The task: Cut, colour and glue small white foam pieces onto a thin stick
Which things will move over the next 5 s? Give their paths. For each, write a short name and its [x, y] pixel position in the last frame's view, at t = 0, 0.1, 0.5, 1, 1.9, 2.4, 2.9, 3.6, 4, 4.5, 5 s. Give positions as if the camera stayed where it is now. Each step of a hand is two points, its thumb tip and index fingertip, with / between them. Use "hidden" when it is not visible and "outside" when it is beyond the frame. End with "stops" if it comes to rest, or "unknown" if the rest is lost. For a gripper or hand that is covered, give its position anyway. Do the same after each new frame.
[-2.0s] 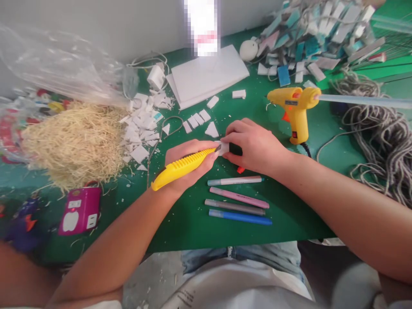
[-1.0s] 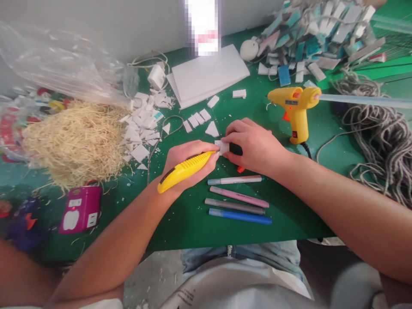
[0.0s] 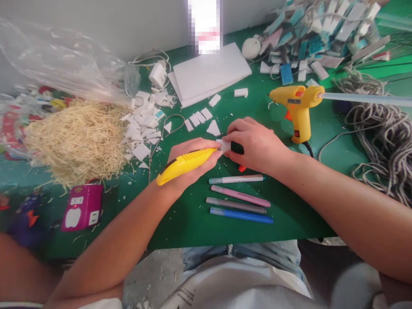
yellow utility knife: [187, 163] [189, 165] [179, 164] [182, 163] [182, 165] [179, 165] [180, 166] [181, 165] [183, 165] [184, 169] [176, 166]

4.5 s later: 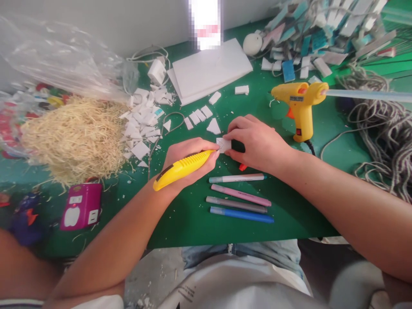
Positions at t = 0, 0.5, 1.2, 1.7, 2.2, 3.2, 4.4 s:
yellow utility knife: [184, 167] [176, 165] [188, 163] [193, 166] [184, 162] [191, 181] [195, 178]
white foam piece: [224, 145] [225, 145] [226, 144] [226, 143] [225, 144] [229, 133] [218, 144]
left hand: [215, 151]/[218, 151] [211, 149]/[213, 144] [219, 149]/[222, 144] [221, 150]/[224, 147] [216, 146]/[219, 144] [206, 155]/[214, 152] [220, 147]/[207, 159]
right hand: [229, 148]/[224, 144] [229, 149]/[226, 146] [225, 150]/[226, 143] [225, 150]/[226, 144] [227, 149]/[226, 145] [233, 136]/[230, 127] [221, 145]/[215, 129]

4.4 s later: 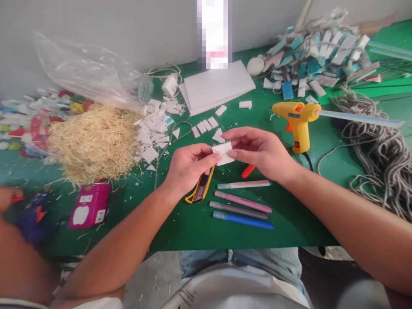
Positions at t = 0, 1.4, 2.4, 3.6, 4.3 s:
yellow utility knife: [202, 184] [202, 184] [202, 184] [190, 144] [178, 134]
white foam piece: [224, 153] [229, 148] [241, 135] [238, 140] [238, 141]
left hand: [226, 155]/[214, 166] [218, 157]/[212, 160] [221, 152]/[218, 137] [202, 144]/[192, 145] [183, 146]/[178, 115]
right hand: [227, 154]/[222, 140] [225, 152]/[230, 150] [245, 137]/[236, 126] [241, 142]/[234, 133] [240, 145]/[232, 137]

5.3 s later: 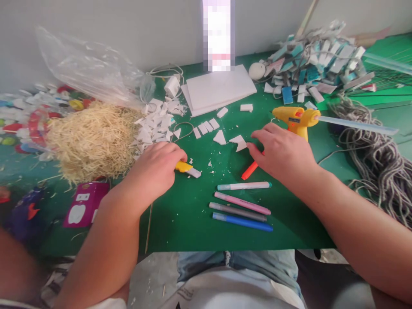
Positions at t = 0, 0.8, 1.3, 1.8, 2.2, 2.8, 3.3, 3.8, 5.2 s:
yellow utility knife: [180, 166] [163, 159] stops
pink marker: [242, 203] [242, 203] [239, 182] [234, 173] [233, 167] [234, 172] [247, 198] stops
grey marker: [238, 211] [238, 211] [238, 211] [238, 211] [238, 211] [238, 211] [238, 211] [238, 211] [249, 199]
left hand: [165, 164]/[182, 163] [223, 193]/[217, 196] [219, 179]/[218, 184] [219, 170]/[220, 171] [222, 168]/[221, 169] [222, 173]/[223, 174] [227, 195]/[221, 196] outside/[272, 281] [218, 196]/[216, 204]
right hand: [248, 144]/[253, 146] [251, 148]/[259, 149] [235, 161]/[235, 155] [230, 172]/[236, 174] [233, 164]/[234, 169] [231, 172]/[236, 169] [238, 156]/[237, 159] [242, 146]/[238, 146] [241, 149]/[234, 145]

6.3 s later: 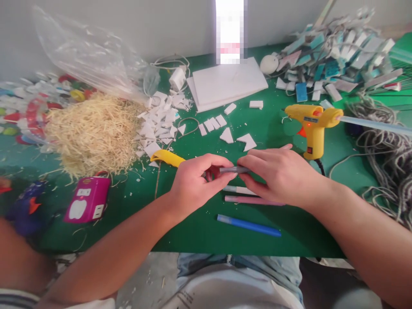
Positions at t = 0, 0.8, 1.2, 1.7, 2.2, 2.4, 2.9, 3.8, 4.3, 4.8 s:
white foam piece: [247, 142] [247, 142] [247, 140] [235, 156] [233, 156] [228, 155] stops
grey marker: [242, 170] [261, 136] [262, 138] [250, 156] [262, 134] [267, 142] [263, 152] [260, 143] [262, 147] [262, 149]
translucent grey marker cap: [227, 170] [221, 164] [220, 175] [215, 184] stops
red marker: [262, 162] [262, 162] [262, 162] [262, 162] [262, 162] [262, 162] [254, 178] [271, 189] stops
left hand: [233, 172]/[230, 170] [218, 164]/[219, 167] [228, 173]/[218, 177] [222, 163]/[221, 165] [226, 161]/[227, 153] [222, 161]/[221, 153] stops
right hand: [241, 171]/[244, 173] [258, 143]/[255, 145] [245, 149]/[257, 142] [247, 160]/[242, 158] [262, 140]/[250, 108] [264, 138]/[246, 131] [240, 156]/[242, 153] [245, 136]/[249, 148] [247, 140]/[249, 152] [249, 141]/[250, 153]

